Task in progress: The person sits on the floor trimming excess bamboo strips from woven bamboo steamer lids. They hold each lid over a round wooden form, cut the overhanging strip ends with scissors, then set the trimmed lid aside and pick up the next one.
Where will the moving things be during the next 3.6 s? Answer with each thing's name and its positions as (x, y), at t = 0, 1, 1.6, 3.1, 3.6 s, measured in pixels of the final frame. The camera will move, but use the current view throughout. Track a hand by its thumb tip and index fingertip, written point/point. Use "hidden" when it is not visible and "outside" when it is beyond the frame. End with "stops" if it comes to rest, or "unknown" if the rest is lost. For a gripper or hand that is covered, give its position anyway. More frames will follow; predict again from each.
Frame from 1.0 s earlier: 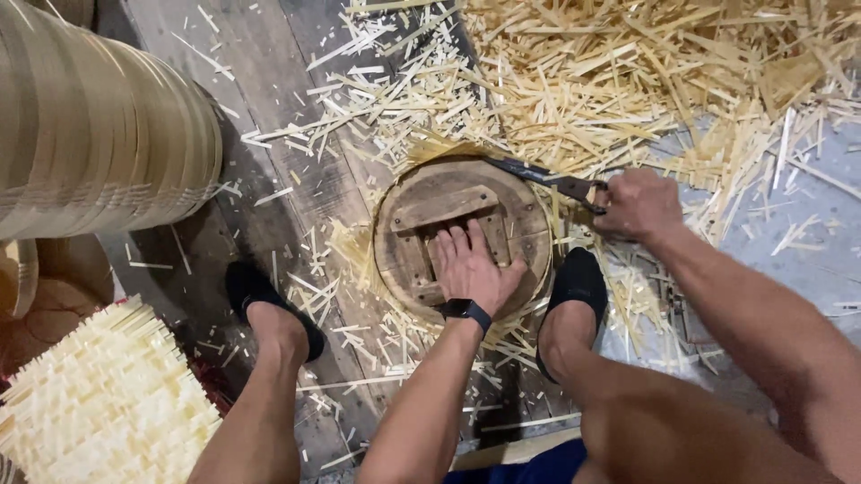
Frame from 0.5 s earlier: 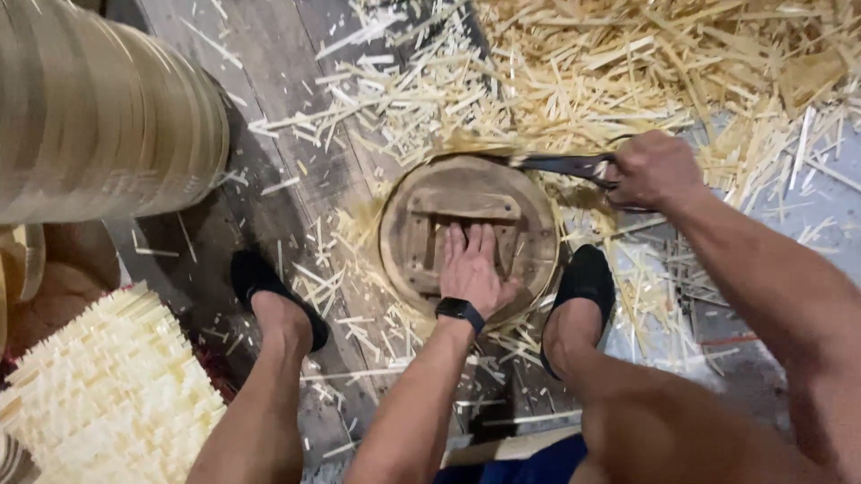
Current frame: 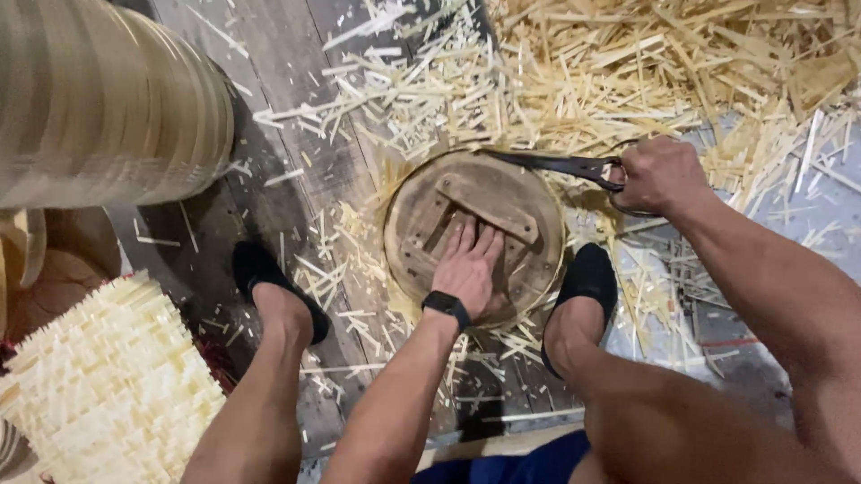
large dark scissors: (579, 167) (568, 168) (567, 168) (574, 189) (567, 175)
left hand: (499, 289)/(494, 228) (514, 263)/(465, 198) (494, 300)/(504, 224) (518, 197)/(446, 213) (526, 218)/(455, 212)
right hand: (616, 177)/(634, 170) (612, 193)/(622, 179) (604, 179)/(624, 164) (606, 207)/(624, 202) (604, 197)/(622, 186)

